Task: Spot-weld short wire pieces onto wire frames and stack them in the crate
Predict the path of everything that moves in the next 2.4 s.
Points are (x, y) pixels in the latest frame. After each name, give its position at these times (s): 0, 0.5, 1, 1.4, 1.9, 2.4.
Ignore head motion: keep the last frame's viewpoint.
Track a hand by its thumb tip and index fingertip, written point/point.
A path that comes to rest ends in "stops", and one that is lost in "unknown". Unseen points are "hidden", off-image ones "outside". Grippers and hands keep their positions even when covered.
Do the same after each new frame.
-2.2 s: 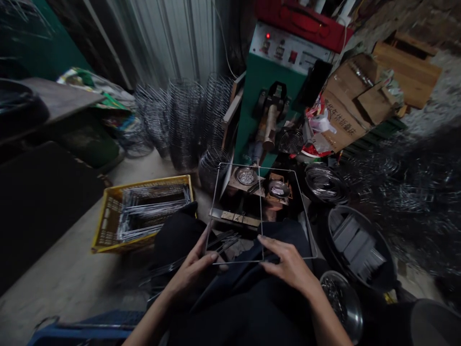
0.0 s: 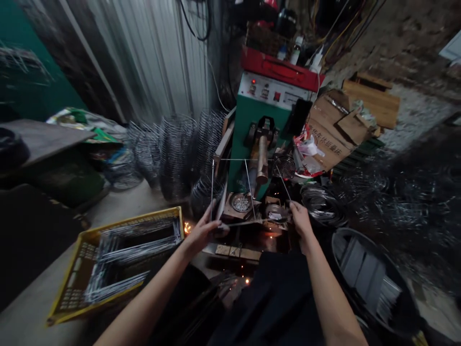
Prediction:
rectangular wire frame: (251, 190) (268, 245) (264, 242) (261, 241) (262, 239) (254, 220)
straight wire rod: (250, 190) (269, 271) hidden hidden hidden hidden
short metal pin: hidden hidden hidden hidden (285, 243) (262, 228)
left hand: (220, 224)/(213, 204) (207, 219)/(213, 227) unknown
right hand: (290, 203)/(286, 203) (348, 289)/(336, 277) (345, 337)/(349, 338) (364, 345)/(361, 341) (282, 246)/(281, 241) (263, 228)/(262, 233)

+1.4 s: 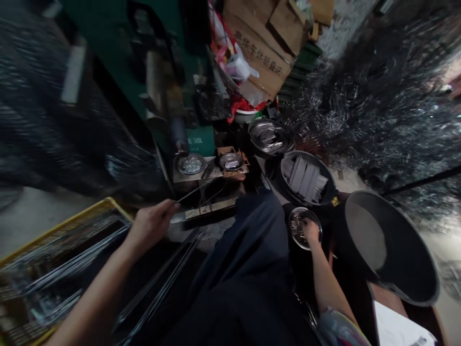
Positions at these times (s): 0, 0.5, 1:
rectangular wire frame: (198, 195) (202, 192) (182, 178)
short metal pin: hidden (225, 187) (198, 183)
left hand: (178, 207)/(175, 214) (181, 198)/(180, 204) (160, 201)/(162, 211)
right hand: (303, 223)/(301, 221) (221, 191)/(223, 187) (197, 182)/(201, 186)

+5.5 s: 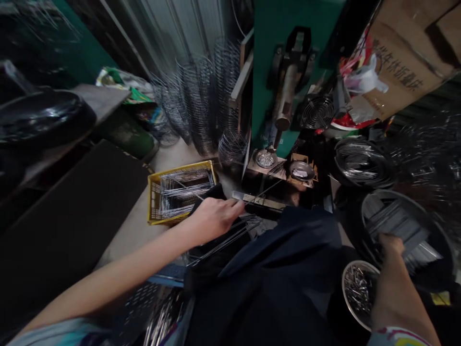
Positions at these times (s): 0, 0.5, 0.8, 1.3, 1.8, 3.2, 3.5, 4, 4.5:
rectangular wire frame: (261, 190) (257, 223) (252, 228) (270, 212) (271, 210) (273, 168) (272, 129) (269, 121) (265, 171)
straight wire rod: hidden hidden (375, 221) (289, 215) (290, 211) (274, 166) (271, 129) (270, 121) (269, 172)
left hand: (234, 214)/(237, 214) (217, 250)/(218, 236) (206, 260)/(205, 240) (219, 251)/(215, 224) (226, 246)/(221, 221) (234, 206)/(227, 185) (238, 157)/(232, 142) (238, 144)/(233, 131) (227, 186)/(225, 169)

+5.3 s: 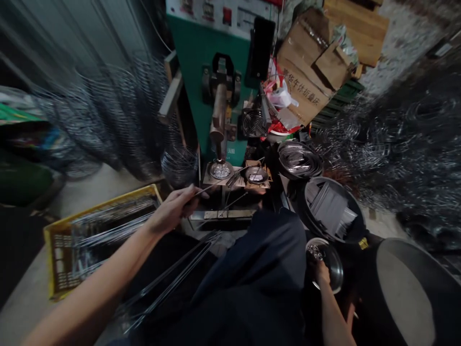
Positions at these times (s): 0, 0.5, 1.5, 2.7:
rectangular wire frame: (223, 194) (216, 198) (218, 183) (208, 168)
straight wire rod: (232, 201) (219, 211) hidden hidden
short metal pin: hidden hidden (241, 191) (217, 170)
left hand: (193, 190)/(203, 199) (204, 198)/(204, 207) (200, 197)/(200, 206) (192, 189)/(194, 198)
right hand: (312, 264)/(312, 265) (315, 264)/(314, 267) (241, 191)/(244, 195) (217, 165)/(221, 174)

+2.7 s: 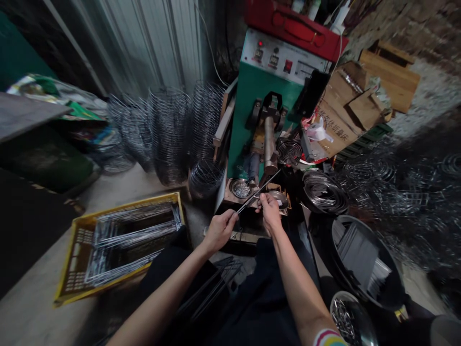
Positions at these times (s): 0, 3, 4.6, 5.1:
rectangular wire frame: hidden hidden (204, 261) (257, 245)
left hand: (237, 215)/(236, 224) (136, 317)/(133, 321) (176, 259)/(175, 256) (194, 280)/(193, 264)
right hand: (261, 194)/(260, 201) (272, 255)/(273, 256) (349, 251)/(348, 249) (380, 254)/(374, 251)

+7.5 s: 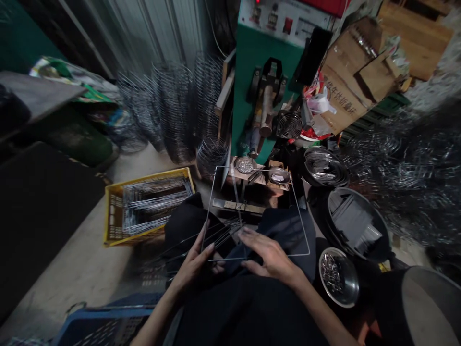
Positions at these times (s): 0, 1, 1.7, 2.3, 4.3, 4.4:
rectangular wire frame: (256, 211) (260, 198) (255, 159) (253, 132) (270, 182) (270, 177)
straight wire rod: (238, 204) (260, 198) (256, 160) (253, 131) (263, 190) (267, 181)
left hand: (216, 245)/(205, 227) (221, 231)/(209, 215) (227, 188)/(216, 172) (228, 145)/(219, 136) (253, 189)/(249, 192) (252, 189)/(250, 192)
right hand: (245, 265)/(238, 236) (264, 247)/(256, 223) (258, 196)/(260, 180) (261, 153)/(266, 155) (342, 264)/(341, 263) (340, 244)/(338, 244)

